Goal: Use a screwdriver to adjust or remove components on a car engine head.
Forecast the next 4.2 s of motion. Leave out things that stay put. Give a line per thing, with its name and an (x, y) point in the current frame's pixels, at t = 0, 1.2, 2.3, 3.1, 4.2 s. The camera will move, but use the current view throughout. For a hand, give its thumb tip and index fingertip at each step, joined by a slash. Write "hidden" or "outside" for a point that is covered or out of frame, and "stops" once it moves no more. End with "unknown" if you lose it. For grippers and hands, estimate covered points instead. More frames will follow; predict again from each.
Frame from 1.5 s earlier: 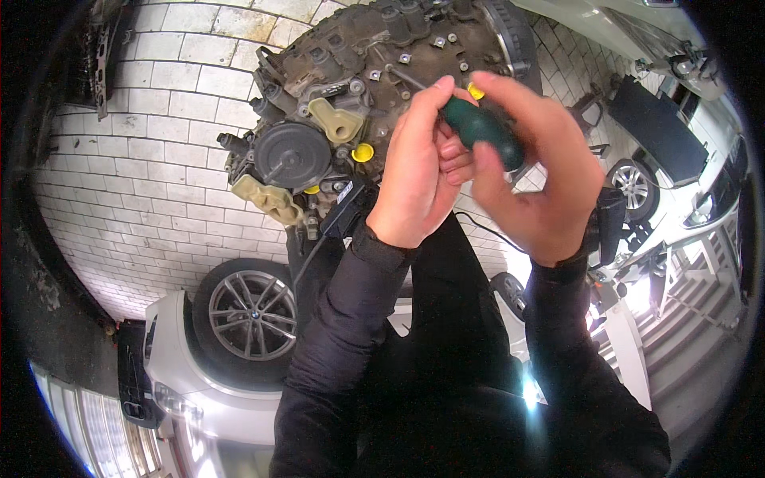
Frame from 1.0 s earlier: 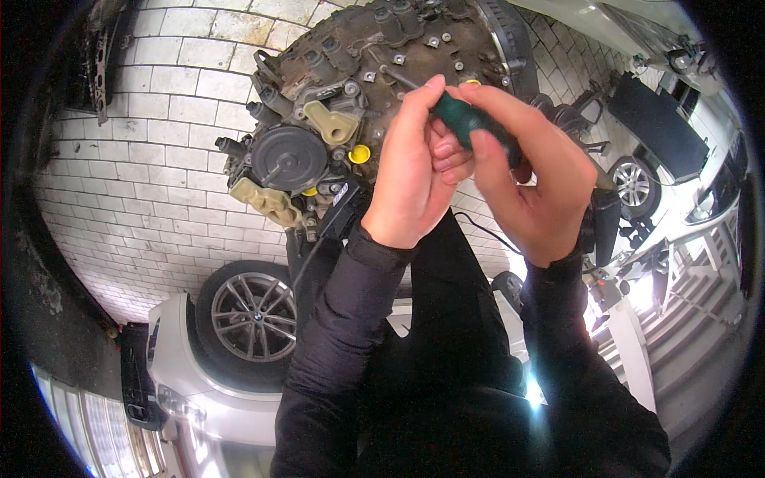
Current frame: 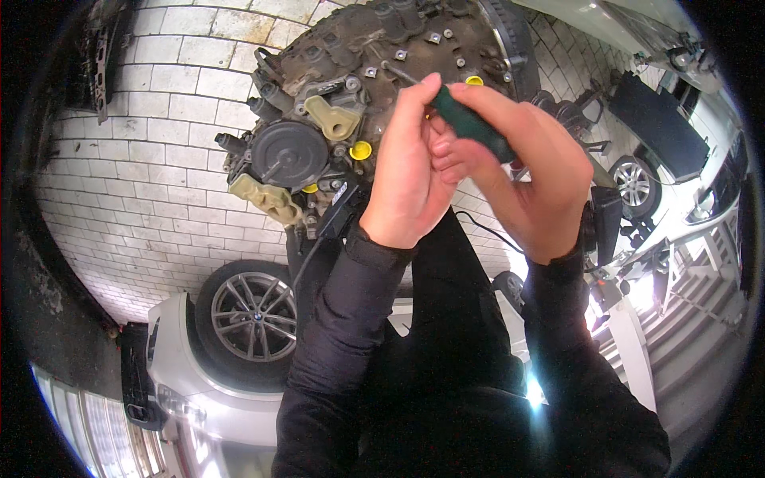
green-handled screwdriver: (453, 109) (171, 88) (193, 76) (195, 82) (175, 78)
left hand: (421, 68)/(453, 112) (183, 98)/(203, 72) (205, 89)/(220, 70) (223, 89)/(222, 78) (194, 75)/(204, 57)
right hand: (475, 144)/(463, 98) (115, 82)/(156, 54) (147, 63)/(165, 46) (134, 69)/(157, 51) (130, 73)/(153, 43)

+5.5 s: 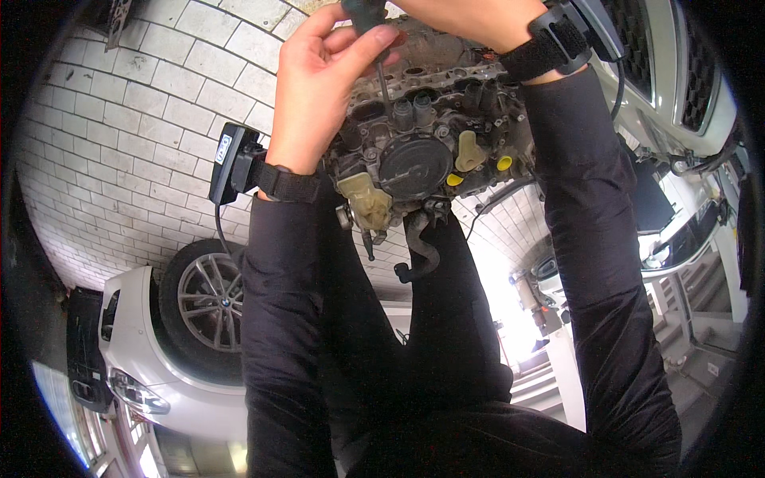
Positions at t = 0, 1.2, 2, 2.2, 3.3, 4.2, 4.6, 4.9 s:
green-handled screwdriver: (368, 18) (368, 29) (425, 16) (436, 17) (436, 44) (457, 35) (466, 39) (468, 40)
left hand: (389, 31)/(385, 17) (396, 36)/(395, 26) (455, 17)/outside (460, 19)/outside (455, 9)/outside (472, 6)/outside (479, 9)/outside (476, 8)/outside

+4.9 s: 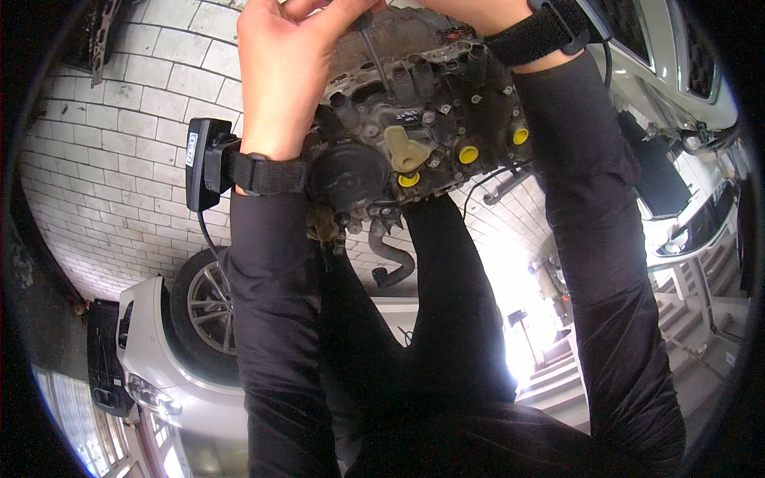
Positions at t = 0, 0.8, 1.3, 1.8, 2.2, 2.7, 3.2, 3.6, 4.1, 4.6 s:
green-handled screwdriver: (362, 23) (362, 19) (354, 30) (678, 276) (565, 370) (422, 322) (400, 316) (395, 330) (328, 342) (318, 261)
left hand: outside outside (371, 11)/outside (229, 171)/(225, 100) (200, 299)/(196, 300) (180, 315)/(174, 296) (155, 320)/(149, 314) (104, 323)/(107, 320) (104, 314)/(112, 315) (57, 302)/(57, 287)
right hand: outside outside outside (704, 278)/(724, 268) (565, 383)/(564, 376) (415, 323)/(414, 323) (392, 312)/(388, 315) (382, 325)/(381, 326) (316, 341)/(319, 340) (293, 260)/(293, 260)

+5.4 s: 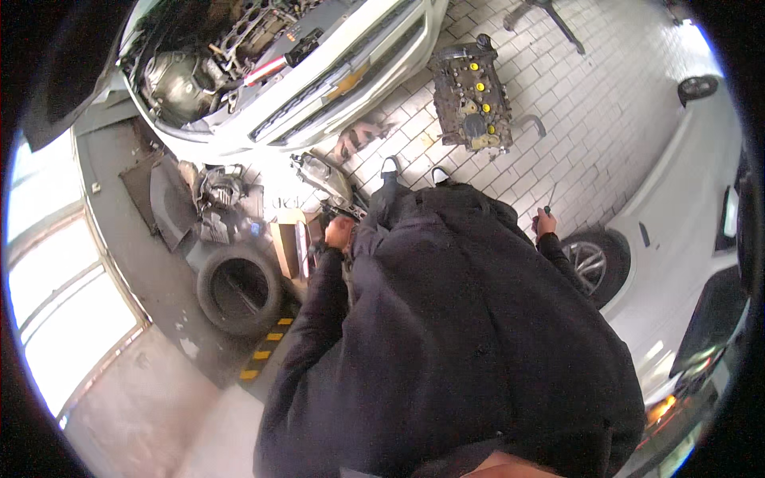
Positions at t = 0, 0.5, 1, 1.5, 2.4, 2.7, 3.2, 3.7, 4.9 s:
green-handled screwdriver: (547, 209) (356, 173) (325, 199) (327, 187) hidden hidden hidden (580, 304) (658, 128)
left hand: (351, 218)/(352, 218) (410, 165)/(413, 161) (431, 173)/(435, 172) (450, 143)/(456, 145) (537, 283)/(555, 275) (534, 336)/(548, 330) (556, 342)/(562, 344) (574, 209)/(571, 206) (567, 173)/(565, 170)
right hand: (539, 206)/(538, 210) (354, 185)/(363, 171) (336, 204)/(329, 186) (343, 191)/(336, 176) (491, 238)/(498, 227) (529, 279)/(536, 268) (569, 298)/(574, 289) (578, 298)/(581, 300) (652, 128)/(653, 130)

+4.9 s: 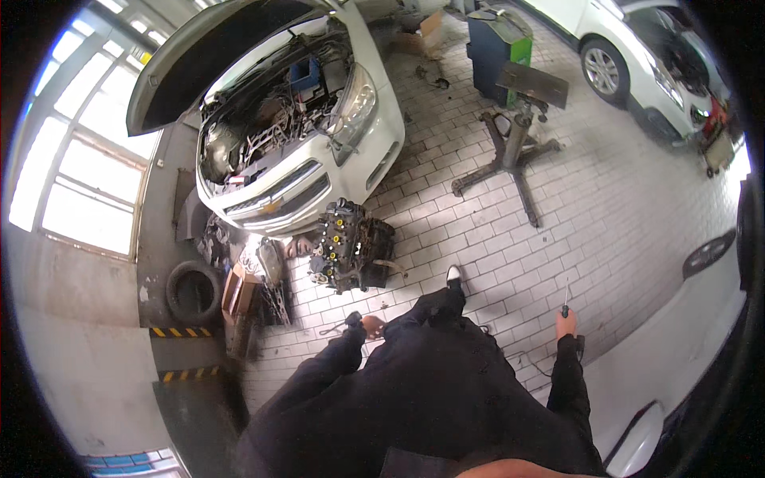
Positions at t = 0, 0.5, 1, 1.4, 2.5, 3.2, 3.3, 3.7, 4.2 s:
green-handled screwdriver: (565, 310) (556, 248) (538, 185) (493, 155) (457, 94) (411, 77) (407, 75) (417, 70) (395, 55)
left hand: (380, 330)/(383, 327) (404, 231)/(413, 239) (385, 275)/(383, 282) (400, 246)/(408, 257) (323, 162)/(329, 167) (379, 186)/(384, 193) (366, 182)/(373, 187) (371, 162)/(378, 164) (365, 157)/(371, 158)
right hand: (553, 309)/(557, 312) (555, 307)/(557, 308) (524, 192)/(529, 197) (493, 159)/(500, 161) (452, 99)/(456, 99) (407, 81)/(414, 81) (403, 78)/(411, 78) (413, 71)/(418, 72) (394, 56)/(397, 54)

